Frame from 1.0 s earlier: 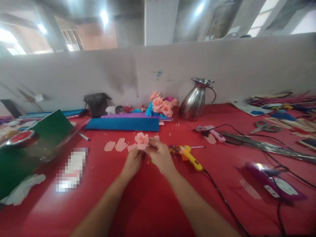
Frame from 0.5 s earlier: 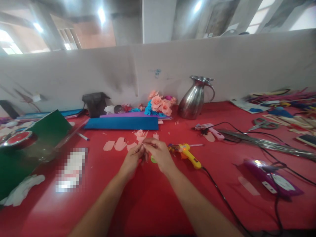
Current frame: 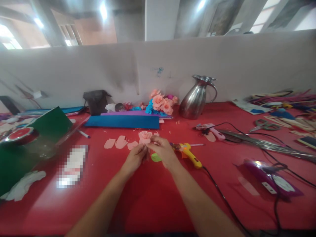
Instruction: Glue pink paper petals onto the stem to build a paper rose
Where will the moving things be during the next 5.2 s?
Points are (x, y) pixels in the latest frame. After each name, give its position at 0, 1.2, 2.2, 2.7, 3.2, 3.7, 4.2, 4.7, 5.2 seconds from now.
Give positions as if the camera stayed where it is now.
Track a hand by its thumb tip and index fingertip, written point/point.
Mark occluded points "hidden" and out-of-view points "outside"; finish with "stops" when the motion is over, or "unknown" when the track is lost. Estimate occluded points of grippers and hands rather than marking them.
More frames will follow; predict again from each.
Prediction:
pink paper rose on a stem: (145, 138) (147, 138) (137, 136) (135, 130) (141, 131) (145, 133) stops
yellow hot glue gun: (186, 150) (186, 150) (186, 150) (186, 149) (189, 145) (168, 149) (165, 150) (164, 149) (169, 149)
left hand: (149, 146)/(148, 154) (152, 147)/(150, 157) (144, 141)/(148, 144) (138, 138)/(137, 144) (140, 140)/(140, 145) (142, 141)/(144, 145) stops
right hand: (145, 142)/(147, 143) (143, 145)/(146, 145) (152, 140)/(152, 143) (190, 157)/(190, 155) (181, 150)/(181, 149) (161, 153)/(160, 148) (160, 154)/(159, 152) (160, 153)/(158, 151) (163, 153)/(161, 151)

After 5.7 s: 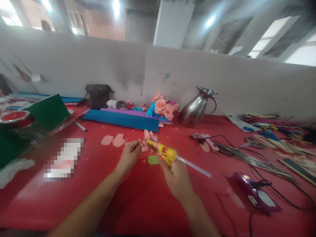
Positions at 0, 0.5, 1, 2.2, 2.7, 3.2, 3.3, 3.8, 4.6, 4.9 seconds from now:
pink paper rose on a stem: (148, 136) (148, 136) (143, 131) (142, 134) (141, 135) (142, 135) (142, 136) (140, 143) (146, 148) (146, 153)
yellow hot glue gun: (165, 153) (167, 153) (182, 150) (189, 153) stops
left hand: (144, 144)/(144, 147) (144, 144)/(144, 148) (142, 140)/(141, 145) (141, 141)/(140, 141) (141, 142)/(140, 142) (139, 144)/(140, 141) (139, 145)/(141, 142) (147, 151)/(144, 150) (142, 153)/(143, 154) (145, 153)/(148, 159)
right hand: (160, 156)/(158, 152) (161, 156)/(160, 154) (174, 152)/(176, 158) (142, 149)/(142, 151) (142, 151)/(141, 151) (144, 150)/(142, 152) (144, 151)/(142, 152) (146, 151)/(143, 156) (157, 143)/(153, 142) (153, 145)/(151, 149)

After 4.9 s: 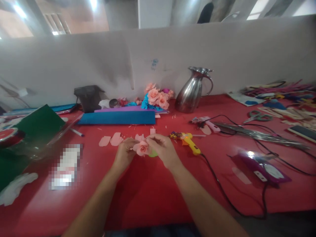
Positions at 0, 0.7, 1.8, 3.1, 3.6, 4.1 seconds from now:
right hand: (147, 139)/(145, 143) (146, 141)/(145, 141) (146, 143)/(143, 143) (149, 137)/(149, 135) (145, 137)/(146, 147) (156, 129)/(151, 132)

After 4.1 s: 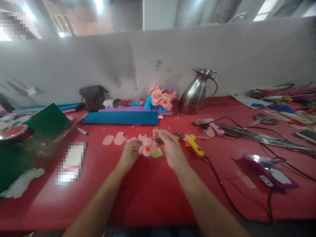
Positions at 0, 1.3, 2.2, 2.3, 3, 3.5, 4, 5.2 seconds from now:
pink paper rose on a stem: (147, 147) (87, 127) (97, 128) (98, 129) (87, 133) (98, 134) (91, 131) (136, 143)
pink paper petal: hidden hidden hidden hidden (106, 138) (107, 140) (107, 132) (149, 158)
left hand: (145, 150)/(145, 155) (95, 130)/(95, 134) (102, 131)/(103, 131) (104, 130)/(104, 130) (100, 129)/(100, 129) (106, 143)/(101, 142) (106, 131)/(105, 132) (150, 154)/(150, 153)
right hand: (160, 130)/(154, 132) (116, 139)/(115, 142) (109, 139)/(109, 142) (110, 139)/(109, 142) (107, 138)/(108, 141) (114, 141)/(110, 143) (115, 133)/(113, 131) (157, 162)/(155, 165)

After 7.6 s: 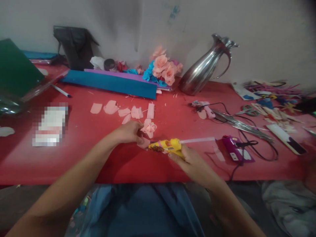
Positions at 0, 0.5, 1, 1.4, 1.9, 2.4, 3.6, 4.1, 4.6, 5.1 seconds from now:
pink paper rose on a stem: (149, 128) (149, 128) (149, 128) (149, 129) (125, 102) (121, 99) (128, 92) (137, 101) (137, 103) (141, 105)
yellow hot glue gun: (169, 146) (170, 144) (171, 142) (176, 136) (181, 112) (183, 116) stops
pink paper petal: (143, 143) (143, 143) (143, 143) (144, 144) (135, 111) (145, 108) (158, 104) (153, 106) (152, 108) (150, 110)
left hand: (141, 142)/(139, 137) (144, 144)/(140, 137) (142, 141)/(138, 136) (140, 140)/(141, 138) (144, 113)/(138, 115) (142, 106)/(137, 106) (132, 101)/(129, 106) (142, 110)/(141, 110) (142, 111)/(141, 108) (144, 112)/(143, 109)
right hand: (170, 152)/(173, 156) (171, 149)/(172, 151) (171, 146)/(173, 147) (175, 141)/(175, 140) (184, 113)/(185, 116) (144, 106)/(145, 105) (161, 102)/(160, 101) (156, 105)/(155, 105) (155, 106)/(153, 107) (153, 105)/(151, 110)

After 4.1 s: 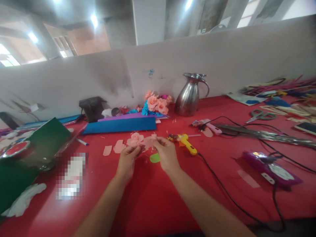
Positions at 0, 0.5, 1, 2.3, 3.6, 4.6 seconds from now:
pink paper rose on a stem: (136, 140) (137, 140) (140, 142) (140, 141) (142, 143) (141, 140)
pink paper petal: (150, 141) (149, 143) (148, 145) (147, 142) (146, 147) (145, 141)
right hand: (151, 139)/(152, 139) (151, 141)/(150, 142) (149, 140)/(149, 144) (144, 146)/(146, 143) (140, 149)/(140, 147) (146, 145)/(146, 146)

